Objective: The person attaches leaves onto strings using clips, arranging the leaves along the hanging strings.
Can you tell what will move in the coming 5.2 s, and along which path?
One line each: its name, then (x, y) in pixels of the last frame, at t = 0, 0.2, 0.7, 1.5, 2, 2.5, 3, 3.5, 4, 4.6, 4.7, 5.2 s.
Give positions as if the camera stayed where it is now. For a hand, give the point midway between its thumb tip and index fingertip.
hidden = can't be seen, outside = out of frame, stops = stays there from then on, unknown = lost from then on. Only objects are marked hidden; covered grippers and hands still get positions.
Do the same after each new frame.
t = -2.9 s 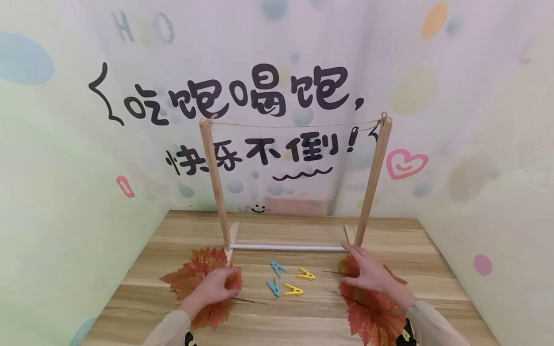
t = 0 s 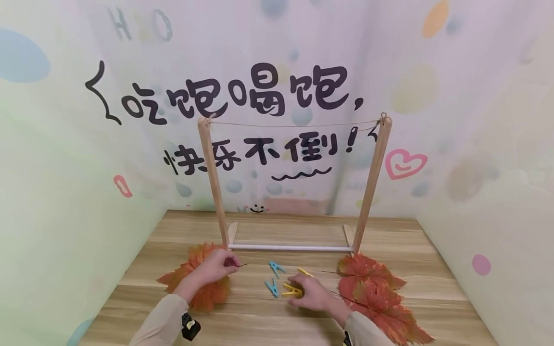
red-orange leaf: (206, 288) (208, 284) (210, 279) (218, 272) (233, 263) (240, 244) (237, 232) (238, 219) (240, 205) (242, 190) stops
yellow clothespin: (292, 290) (292, 291) (290, 290) (294, 292) (300, 289) (302, 282) (303, 265) (304, 248) (304, 241) (303, 237) (302, 236) (295, 217)
left hand: (238, 267) (237, 262) (237, 255) (240, 243) (243, 231) (244, 216) (241, 203) (241, 185) (240, 166) (236, 147) stops
right hand: (287, 289) (286, 289) (282, 292) (287, 296) (294, 291) (297, 282) (298, 267) (301, 250) (301, 244) (300, 241) (300, 238) (292, 219)

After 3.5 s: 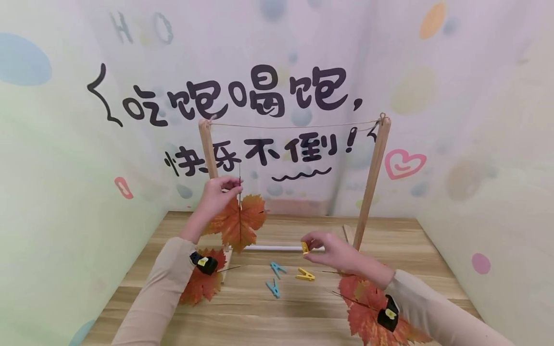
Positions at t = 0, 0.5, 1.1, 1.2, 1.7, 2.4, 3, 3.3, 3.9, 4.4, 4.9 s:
red-orange leaf: (239, 219) (241, 205) (242, 190) (241, 189) (243, 189) stops
yellow clothespin: (305, 248) (304, 241) (303, 237) (303, 235) (295, 217) (289, 171) (270, 145) (262, 130) (250, 117) (250, 117) (245, 119)
left hand: (242, 185) (241, 167) (236, 148) stops
right hand: (301, 250) (302, 243) (301, 241) (300, 238) (293, 218) (291, 170) (272, 141) (264, 126) (254, 115) (256, 114) (250, 114)

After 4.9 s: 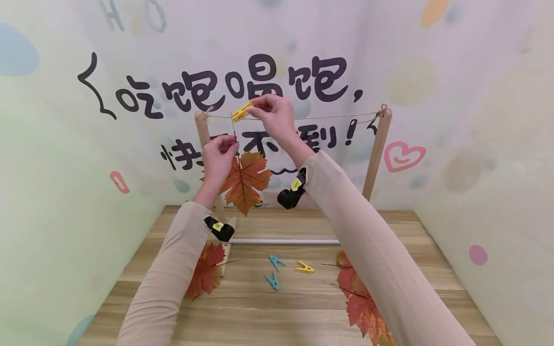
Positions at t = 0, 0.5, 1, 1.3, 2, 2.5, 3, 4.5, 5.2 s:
left hand: (237, 141) (237, 141) (237, 141) (238, 142) (236, 145) (232, 144) (237, 158) (228, 215) (231, 238)
right hand: (248, 106) (247, 107) (245, 105) (245, 107) (258, 115) (280, 140) (294, 173) (309, 239) (306, 252)

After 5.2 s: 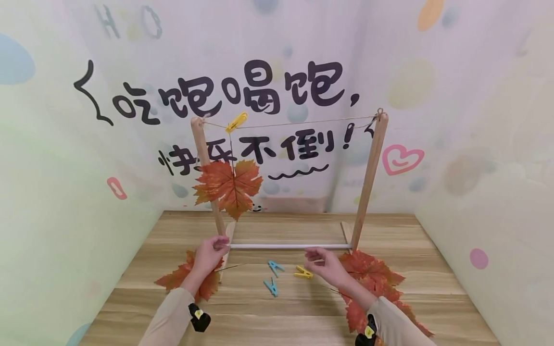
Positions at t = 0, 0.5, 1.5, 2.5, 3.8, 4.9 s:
red-orange leaf: (190, 275) (190, 275) (191, 276) (206, 293) (220, 288) (229, 285)
yellow clothespin: (303, 272) (303, 272) (303, 273) (303, 276) (295, 277) (296, 281)
left hand: (229, 243) (232, 259) (234, 267) (232, 252) (237, 240) (243, 239)
right hand: (304, 258) (303, 265) (299, 272) (297, 275) (291, 276) (290, 281)

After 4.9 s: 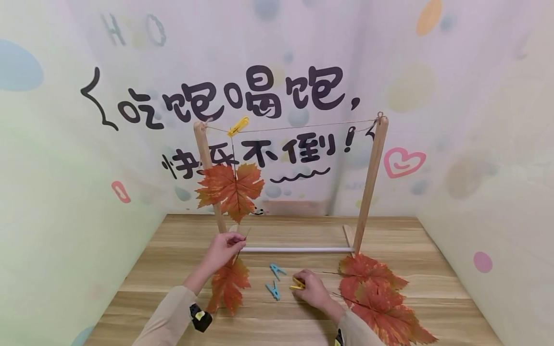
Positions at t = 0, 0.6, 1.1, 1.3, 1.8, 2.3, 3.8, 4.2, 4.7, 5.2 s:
red-orange leaf: (229, 284) (239, 276) (256, 266) (260, 262) (268, 250) (271, 241) (275, 193) (271, 186) stops
yellow clothespin: (298, 284) (299, 285) (299, 285) (300, 283) (299, 275) (301, 269) (302, 247) (301, 246) (305, 222) (303, 196)
left hand: (245, 242) (252, 237) (259, 231) (261, 227) (268, 219) (273, 207) (275, 156) (270, 144) stops
right hand: (292, 284) (291, 287) (294, 287) (294, 282) (294, 276) (298, 269) (300, 245) (300, 245) (304, 222) (305, 195)

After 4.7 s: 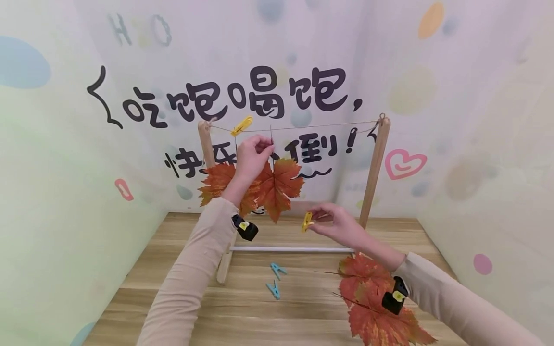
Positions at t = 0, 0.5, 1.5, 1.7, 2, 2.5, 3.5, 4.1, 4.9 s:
yellow clothespin: (307, 221) (306, 195) (299, 135) (297, 127) (293, 121) (282, 121) (278, 125) stops
right hand: (306, 221) (307, 195) (304, 132) (301, 125) (298, 118) (288, 118) (283, 119) (286, 117) (299, 136)

